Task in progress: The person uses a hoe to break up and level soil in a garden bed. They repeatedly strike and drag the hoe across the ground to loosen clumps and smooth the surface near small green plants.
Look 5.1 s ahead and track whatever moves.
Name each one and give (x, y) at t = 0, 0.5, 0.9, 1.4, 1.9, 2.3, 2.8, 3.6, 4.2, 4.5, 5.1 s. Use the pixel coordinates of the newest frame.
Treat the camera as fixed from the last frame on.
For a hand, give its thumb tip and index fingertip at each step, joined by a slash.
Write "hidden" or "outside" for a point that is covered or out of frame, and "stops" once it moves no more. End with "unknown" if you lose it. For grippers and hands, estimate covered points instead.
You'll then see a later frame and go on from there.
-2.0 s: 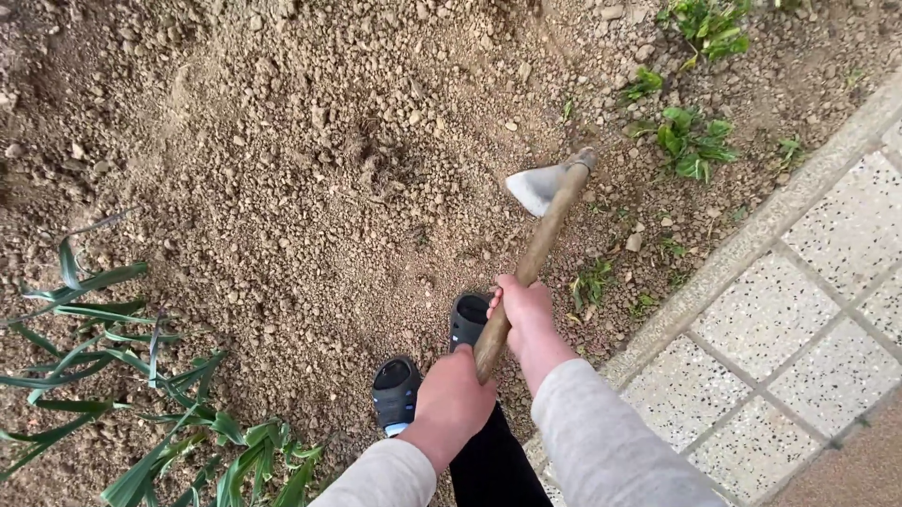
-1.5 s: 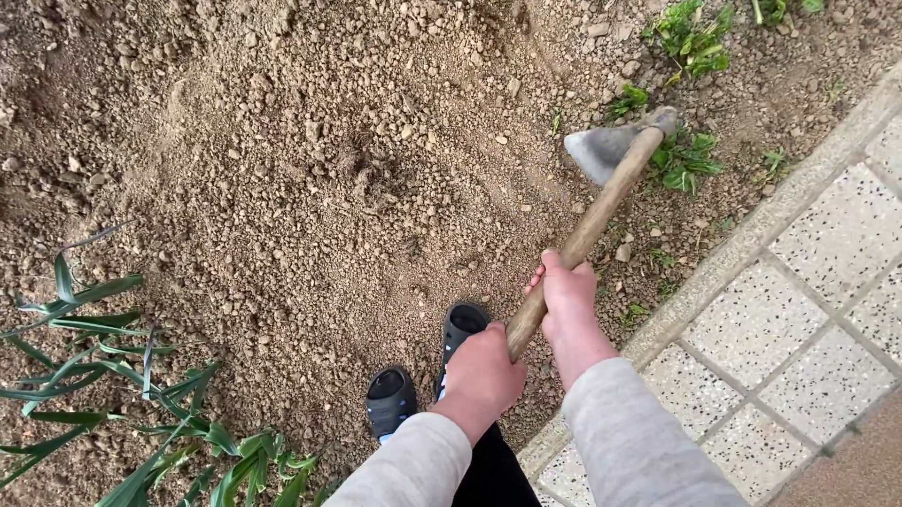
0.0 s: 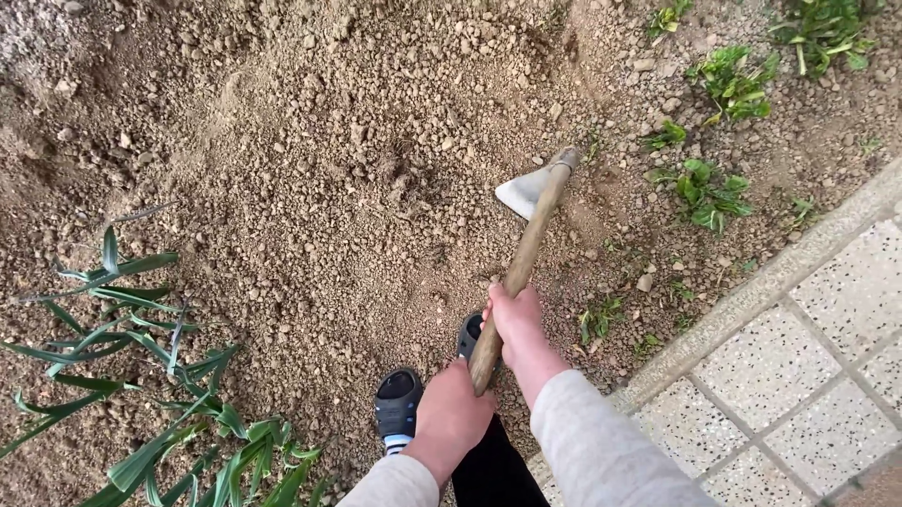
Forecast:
wooden-handled hoe: (530, 244) (481, 252) (508, 256) (547, 257) (570, 264) (574, 272) (573, 300) (507, 294) (582, 248) (575, 250) (604, 288)
left hand: (486, 392)/(470, 381) (437, 401)/(433, 390) (462, 405)/(447, 401) (505, 372)/(477, 387) (524, 385)/(493, 397) (521, 391)/(501, 389) (508, 445)/(480, 438) (466, 433)/(456, 421) (515, 401)/(490, 402) (524, 389)/(497, 395) (535, 431)/(513, 433)
right hand: (493, 282)/(498, 288) (448, 301)/(454, 303) (470, 307)/(472, 312) (499, 315)/(503, 319) (510, 332)/(515, 335) (525, 323)/(527, 333) (501, 357)/(509, 361) (461, 347)/(467, 354) (510, 320)/(521, 323) (531, 286)/(544, 287) (563, 314)/(570, 319)

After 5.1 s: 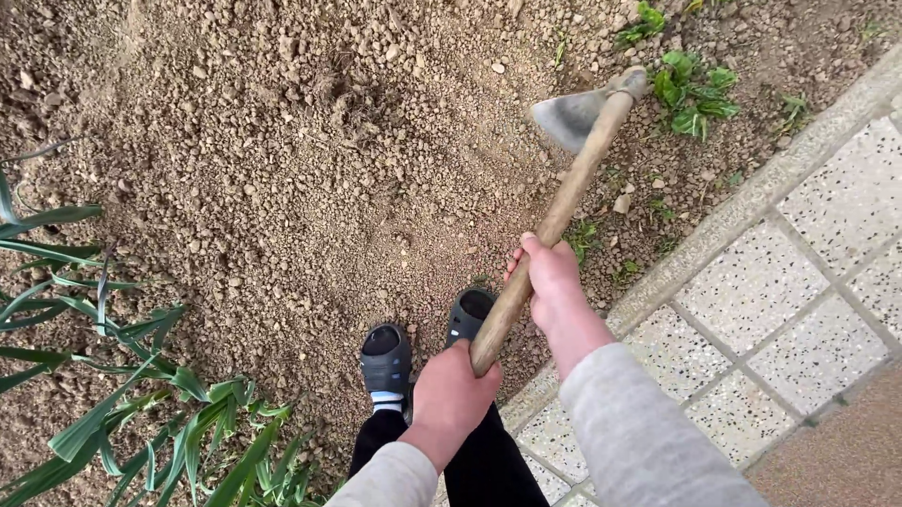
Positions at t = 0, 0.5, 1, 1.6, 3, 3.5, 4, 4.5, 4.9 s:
wooden-handled hoe: (567, 201) (568, 220) (544, 232) (490, 252) (417, 213) (390, 233) (391, 185) (372, 192) (389, 180)
left hand: (497, 365)/(474, 370) (507, 362)/(488, 367) (460, 389)/(445, 392) (435, 399)/(421, 401) (378, 385)/(370, 388) (365, 385)/(360, 389) (365, 373)/(364, 373) (370, 354)/(369, 354) (387, 357)/(386, 355)
right hand: (522, 235)/(530, 240) (529, 246)/(534, 250) (497, 267)/(502, 273) (453, 280)/(455, 285) (381, 268)/(392, 273) (372, 274)/(373, 283) (355, 253)/(369, 257) (355, 256)/(367, 265) (365, 261)/(377, 268)

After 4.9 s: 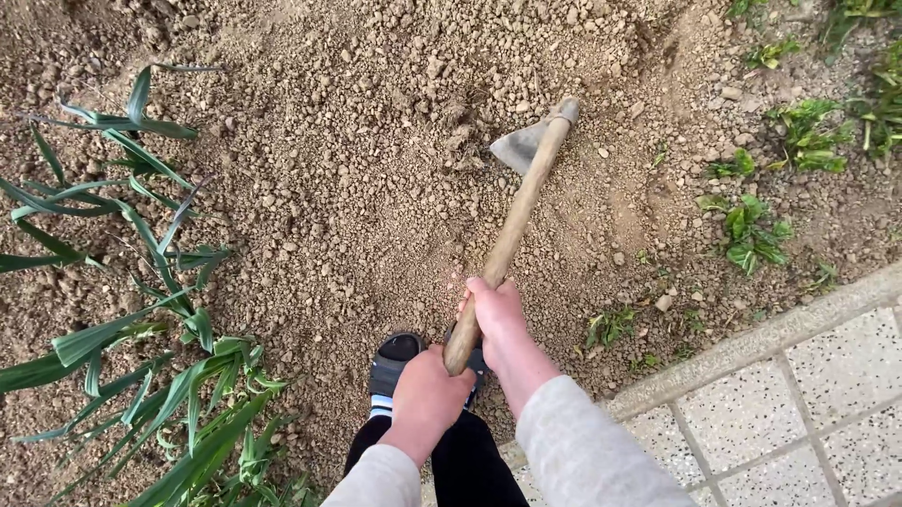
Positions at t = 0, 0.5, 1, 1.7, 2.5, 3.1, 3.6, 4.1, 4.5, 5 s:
wooden-handled hoe: (517, 217) (508, 212) (524, 202) (493, 219) (494, 254) (557, 232) (496, 260) (499, 265) (502, 281) (500, 268)
left hand: (464, 371)/(453, 368) (464, 359)/(452, 359) (478, 366)/(466, 368) (472, 347)/(454, 370) (456, 384)/(440, 384) (482, 404)/(459, 401) (460, 383)/(442, 402) (449, 390)/(428, 408) (450, 379)/(428, 397) (439, 386)/(418, 403)
right hand: (468, 278)/(473, 287) (462, 276)/(467, 283) (475, 280)/(480, 284) (457, 287)/(460, 289) (455, 305)/(456, 314) (486, 310)/(492, 315) (455, 321)/(464, 328) (450, 327)/(452, 334) (458, 318)/(456, 332) (444, 321)/(448, 328)

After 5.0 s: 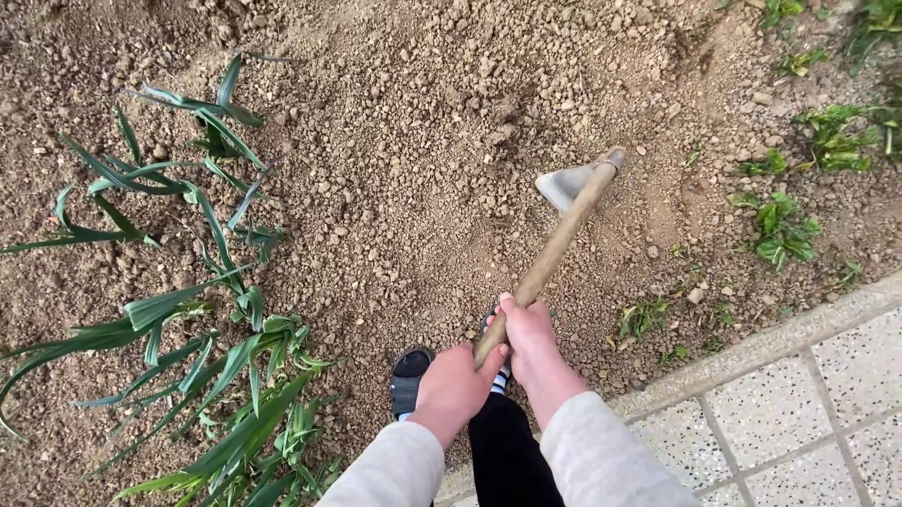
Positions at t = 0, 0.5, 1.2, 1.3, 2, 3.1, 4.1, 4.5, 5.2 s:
wooden-handled hoe: (558, 245) (497, 253) (479, 202) (470, 208) (441, 195) (388, 184) (429, 224) (432, 254) (454, 260)
left hand: (504, 349)/(478, 370) (471, 346)/(453, 372) (450, 325)/(443, 350) (448, 324)/(440, 352) (420, 316)/(419, 344) (380, 314)/(385, 345) (409, 342)/(405, 373) (421, 351)/(420, 385) (410, 413)/(396, 440)
right hand: (502, 294)/(504, 303) (458, 299)/(461, 310) (438, 277)/(451, 278) (435, 278)/(448, 279) (412, 273)/(428, 272) (368, 278)/(390, 267) (403, 301)/(414, 300) (414, 315)/(422, 315) (404, 346)/(418, 340)

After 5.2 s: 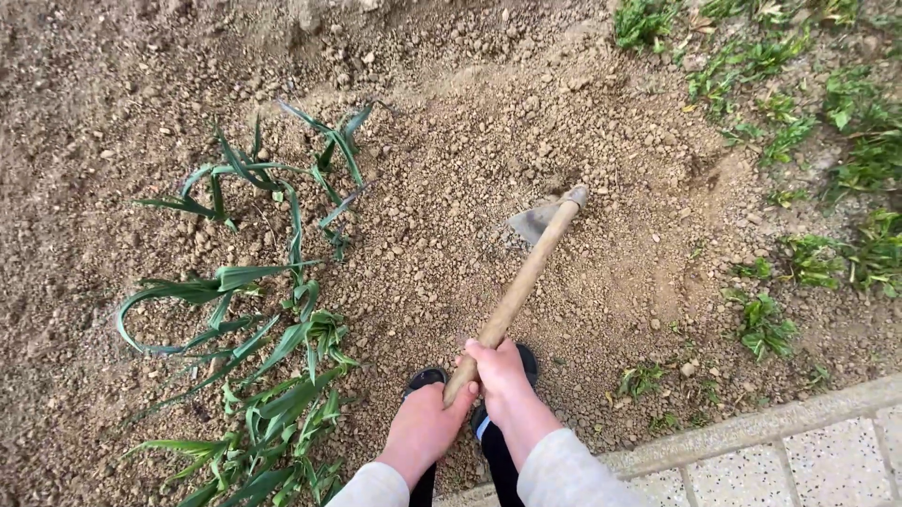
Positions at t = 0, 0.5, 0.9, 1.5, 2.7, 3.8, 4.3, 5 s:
wooden-handled hoe: (524, 279) (536, 306) (584, 331) (576, 316) (555, 325) (514, 329) (566, 325) (551, 354)
left hand: (475, 386)/(453, 412) (490, 418)/(466, 442) (537, 444)/(510, 467) (547, 402)/(526, 421) (522, 405)/(497, 424) (487, 411)/(469, 436) (518, 406)/(494, 422) (509, 425)/(483, 441)
right hand: (468, 340)/(479, 339) (481, 369)/(491, 367) (528, 392)/(539, 388) (532, 359)/(536, 360) (537, 331)/(540, 333) (496, 343)/(497, 344) (536, 340)/(541, 341) (526, 363)/(530, 366)

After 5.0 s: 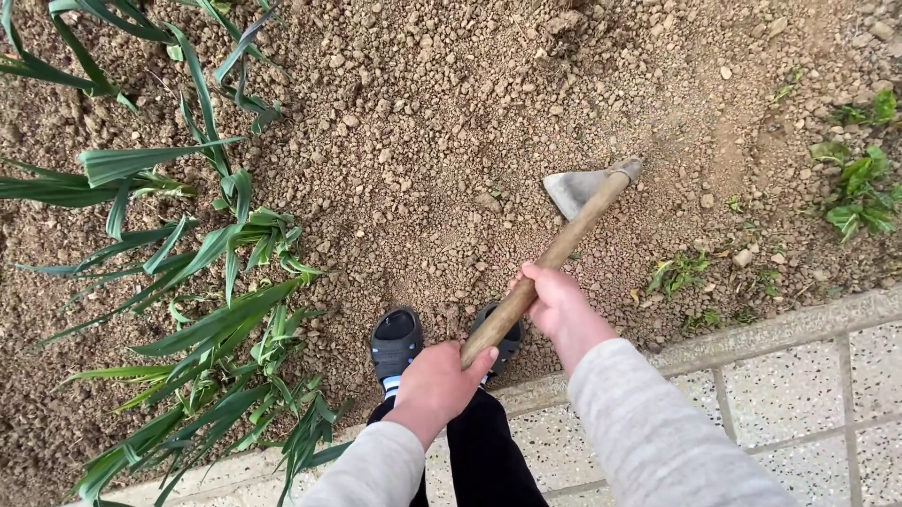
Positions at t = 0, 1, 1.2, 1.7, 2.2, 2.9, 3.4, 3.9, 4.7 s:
wooden-handled hoe: (558, 252) (523, 260) (538, 240) (524, 184) (501, 212) (456, 227) (484, 155) (453, 221) (493, 262)
left hand: (496, 350)/(464, 368) (478, 357)/(453, 385) (482, 348)/(455, 373) (472, 298)/(452, 323) (455, 331)/(432, 360) (427, 346)/(418, 379) (430, 302)/(416, 327) (419, 337)/(405, 366) (452, 367)/(429, 388)
right hand: (524, 265)/(531, 268) (493, 273)/(497, 272) (502, 258)/(508, 257) (495, 208)/(510, 211) (470, 240)/(475, 241) (435, 259)/(439, 262) (445, 202)/(463, 203) (428, 257)/(437, 261) (460, 293)/(460, 296)

